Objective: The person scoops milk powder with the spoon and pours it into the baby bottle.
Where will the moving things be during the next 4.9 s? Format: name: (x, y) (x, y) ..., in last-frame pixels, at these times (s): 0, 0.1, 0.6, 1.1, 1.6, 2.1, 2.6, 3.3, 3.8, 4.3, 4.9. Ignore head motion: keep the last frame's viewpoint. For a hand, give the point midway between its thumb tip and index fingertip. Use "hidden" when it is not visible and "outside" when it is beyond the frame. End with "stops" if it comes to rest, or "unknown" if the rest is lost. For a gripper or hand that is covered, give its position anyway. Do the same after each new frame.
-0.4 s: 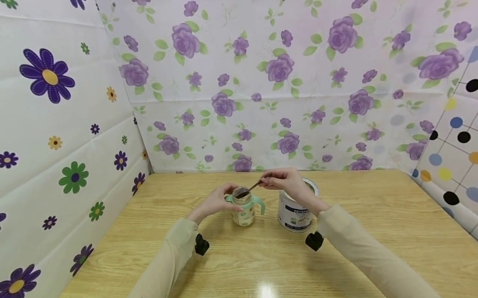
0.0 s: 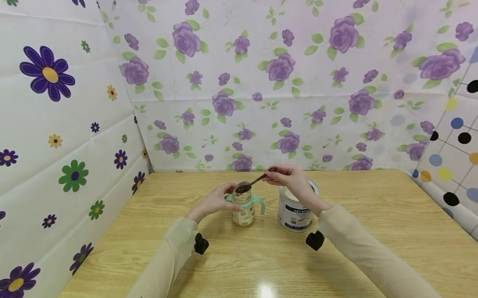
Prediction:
dark brown spoon: (255, 181) (257, 179) (272, 164) (301, 158) (313, 166) (314, 174) (315, 175) (313, 184) (311, 190) (308, 190) (310, 181)
left hand: (240, 197) (240, 197) (239, 186) (250, 177) (274, 182) (284, 188) (290, 191) stops
right hand: (263, 171) (264, 170) (284, 157) (311, 149) (319, 157) (320, 161) (318, 165) (313, 174) (310, 179) (310, 177) (316, 169)

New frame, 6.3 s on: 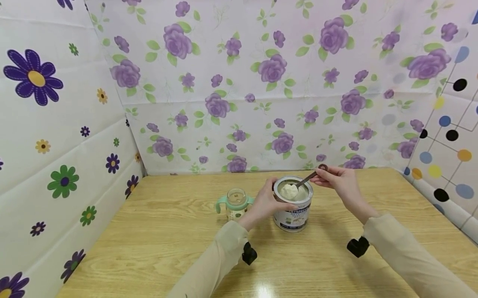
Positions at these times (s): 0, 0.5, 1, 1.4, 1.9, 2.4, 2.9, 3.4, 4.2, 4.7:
dark brown spoon: (305, 180) (307, 180) (307, 179) (308, 178) (308, 174) (302, 169) (282, 165) (263, 169) (252, 175) (249, 179)
left hand: (285, 191) (285, 191) (285, 191) (284, 191) (278, 184) (260, 173) (239, 172) (231, 184) (234, 196) (235, 197)
right hand: (311, 170) (316, 170) (318, 170) (318, 169) (317, 165) (311, 160) (292, 156) (273, 159) (259, 163) (254, 166)

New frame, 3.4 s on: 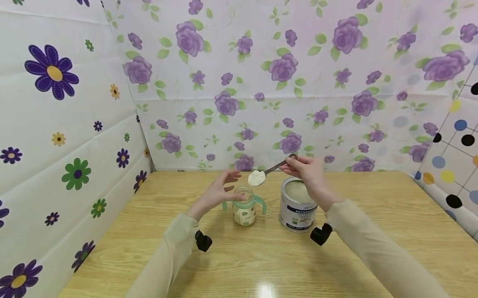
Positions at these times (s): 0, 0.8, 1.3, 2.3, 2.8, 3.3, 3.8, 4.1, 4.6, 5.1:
dark brown spoon: (272, 168) (260, 174) (257, 178) (254, 184) (252, 188) (254, 188) (256, 182) (258, 180) (259, 179) (266, 176)
left hand: (239, 182) (242, 194) stops
right hand: (282, 159) (268, 162) (263, 165) (255, 174) (259, 178) (261, 178) (265, 171) (266, 170) (267, 168) (275, 165)

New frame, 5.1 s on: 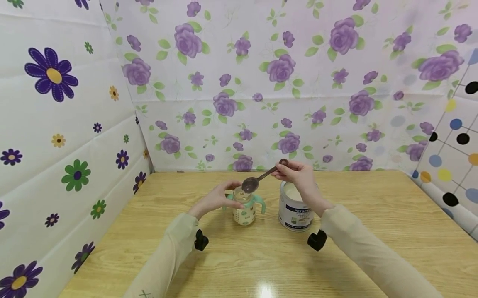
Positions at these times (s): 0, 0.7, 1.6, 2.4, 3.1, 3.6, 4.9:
dark brown spoon: (264, 175) (296, 162) (314, 176) (308, 182) (299, 188) (301, 190) (312, 181)
left hand: (240, 193) (253, 179) (280, 186) (291, 191) stops
right hand: (274, 165) (305, 154) (320, 167) (311, 173) (298, 178) (299, 180) (317, 171)

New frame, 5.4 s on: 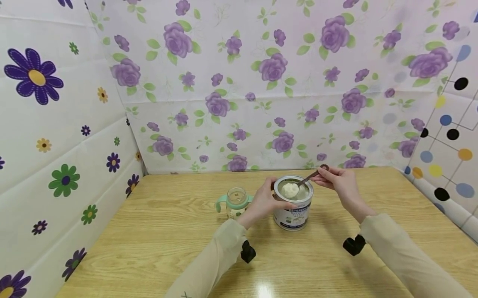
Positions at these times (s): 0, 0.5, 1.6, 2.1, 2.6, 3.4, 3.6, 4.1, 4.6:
dark brown spoon: (305, 180) (306, 179) (305, 170) (290, 164) (273, 166) (259, 174) (257, 174) (253, 176) (248, 179)
left hand: (284, 190) (284, 191) (265, 176) (246, 171) (234, 183) (234, 192) stops
right hand: (313, 169) (315, 170) (314, 160) (300, 156) (283, 156) (267, 163) (264, 164) (259, 164) (254, 166)

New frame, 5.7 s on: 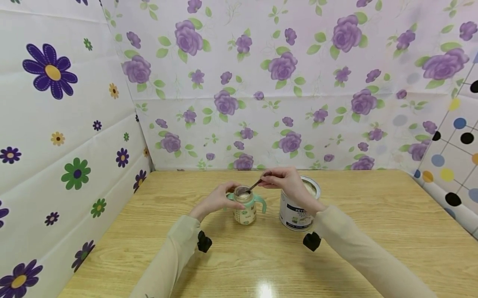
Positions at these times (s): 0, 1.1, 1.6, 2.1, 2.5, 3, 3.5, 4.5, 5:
dark brown spoon: (252, 188) (257, 181) (266, 172) (285, 165) (302, 163) (313, 167) (317, 175) (309, 183) (305, 190)
left hand: (243, 196) (243, 195) (242, 194) (244, 187) (255, 180) (276, 183) (284, 185) (291, 190) (292, 190)
right hand: (259, 176) (264, 170) (275, 163) (295, 156) (312, 155) (321, 159) (323, 166) (314, 175) (306, 183)

